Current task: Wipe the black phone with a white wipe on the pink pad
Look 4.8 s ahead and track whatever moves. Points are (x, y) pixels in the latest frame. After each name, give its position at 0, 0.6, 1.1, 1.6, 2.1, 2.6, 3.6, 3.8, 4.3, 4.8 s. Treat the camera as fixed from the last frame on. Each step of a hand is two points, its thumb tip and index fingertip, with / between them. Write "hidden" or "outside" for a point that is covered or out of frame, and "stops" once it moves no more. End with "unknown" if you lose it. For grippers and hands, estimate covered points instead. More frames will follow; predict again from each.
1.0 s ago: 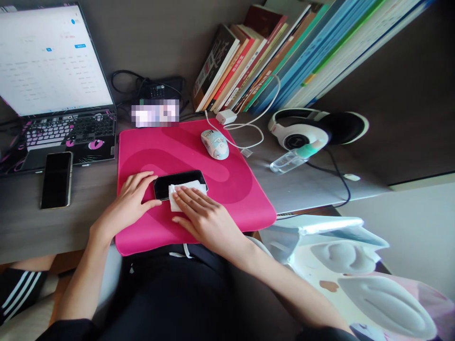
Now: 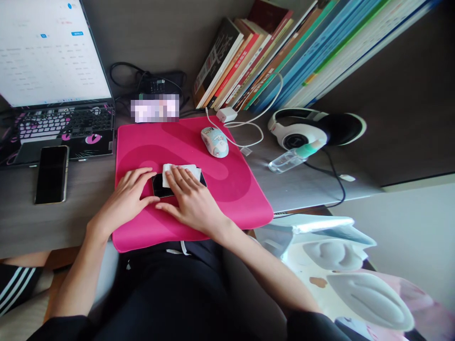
white wipe: (181, 175) (170, 184) (205, 187) (196, 174) (168, 179) (183, 190) (178, 176) (168, 178) (195, 175) (207, 192)
right hand: (155, 206)/(165, 172) (153, 220)/(152, 189) (188, 201)/(191, 182) (175, 195)/(178, 170) (147, 212)/(151, 181) (170, 216)/(168, 191) (154, 209)/(164, 174) (146, 212)/(153, 178) (176, 195)/(180, 171) (188, 209)/(192, 187)

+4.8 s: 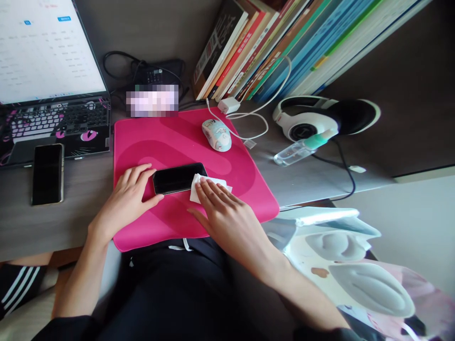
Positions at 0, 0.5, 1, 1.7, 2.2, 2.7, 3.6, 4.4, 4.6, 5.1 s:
white wipe: (209, 189) (202, 168) (187, 172) (168, 177) (174, 186) (204, 183) (165, 175) (181, 188) (200, 185) (197, 171)
right hand: (190, 207)/(194, 184) (185, 189)/(187, 163) (164, 201)/(171, 169) (151, 209)/(151, 179) (163, 217)/(158, 190) (193, 202)/(187, 179) (146, 206)/(148, 174) (175, 210)/(163, 189) (193, 204)/(181, 185) (185, 195)/(180, 168)

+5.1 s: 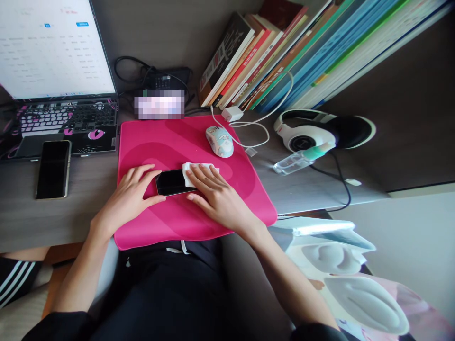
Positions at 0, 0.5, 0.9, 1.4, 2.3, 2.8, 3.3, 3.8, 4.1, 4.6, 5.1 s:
white wipe: (200, 174) (171, 176) (172, 184) (197, 187) (204, 172) (215, 189) (234, 175) (243, 177) stops
right hand: (187, 196)/(184, 170) (153, 207)/(154, 177) (158, 219)/(155, 188) (187, 208)/(182, 186) (188, 193)/(189, 168) (213, 205)/(195, 185) (229, 184)/(218, 177) (196, 188)/(191, 168) stops

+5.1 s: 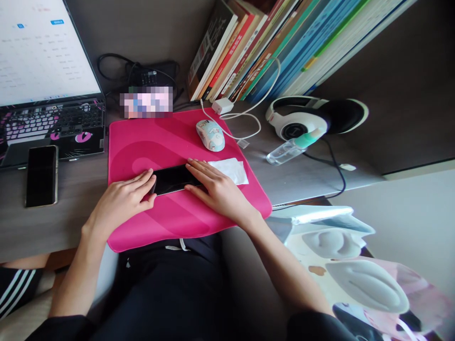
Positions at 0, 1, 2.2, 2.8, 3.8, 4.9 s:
left hand: (151, 192)/(157, 179) (151, 193)/(159, 179) (158, 197)/(154, 163) (157, 197)/(152, 172) stops
right hand: (187, 187)/(183, 165) (187, 186)/(182, 165) (190, 186)/(190, 154) (191, 187)/(192, 153) (190, 186)/(191, 156) (190, 186)/(191, 157)

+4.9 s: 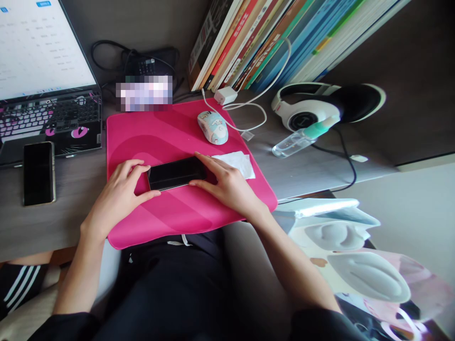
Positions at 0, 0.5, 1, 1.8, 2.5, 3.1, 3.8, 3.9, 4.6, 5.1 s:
white wipe: (236, 166) (236, 166) (236, 166) (236, 166) (236, 166) (236, 166) (222, 160) (214, 169) (203, 162) (222, 171)
right hand: (191, 182)/(192, 151) (192, 182)/(191, 152) (191, 182)/(190, 152) (191, 182)/(187, 155) (191, 182)/(188, 159) (220, 174)/(221, 152) (227, 170)/(211, 162) (219, 181)/(200, 171) (189, 181)/(183, 160) (226, 180)/(204, 172)

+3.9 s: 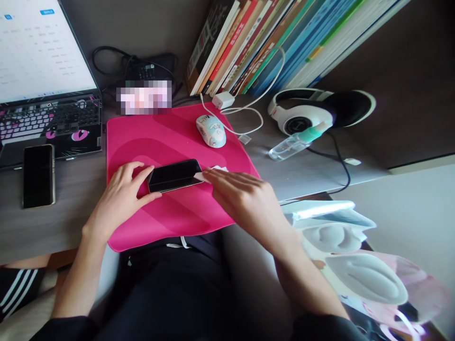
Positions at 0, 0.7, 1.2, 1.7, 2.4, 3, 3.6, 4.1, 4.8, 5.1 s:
white wipe: (213, 172) (201, 165) (220, 174) (236, 171) stops
left hand: (159, 194)/(156, 167) (159, 193)/(155, 168) (159, 193)/(153, 168) (157, 192)/(159, 170) (152, 190)/(156, 177) stops
right hand: (217, 184)/(198, 175) (188, 184)/(182, 164) (224, 183)/(202, 175) (199, 178)/(188, 156) (193, 181)/(185, 159) (191, 184)/(187, 157) (192, 184)/(186, 160) stops

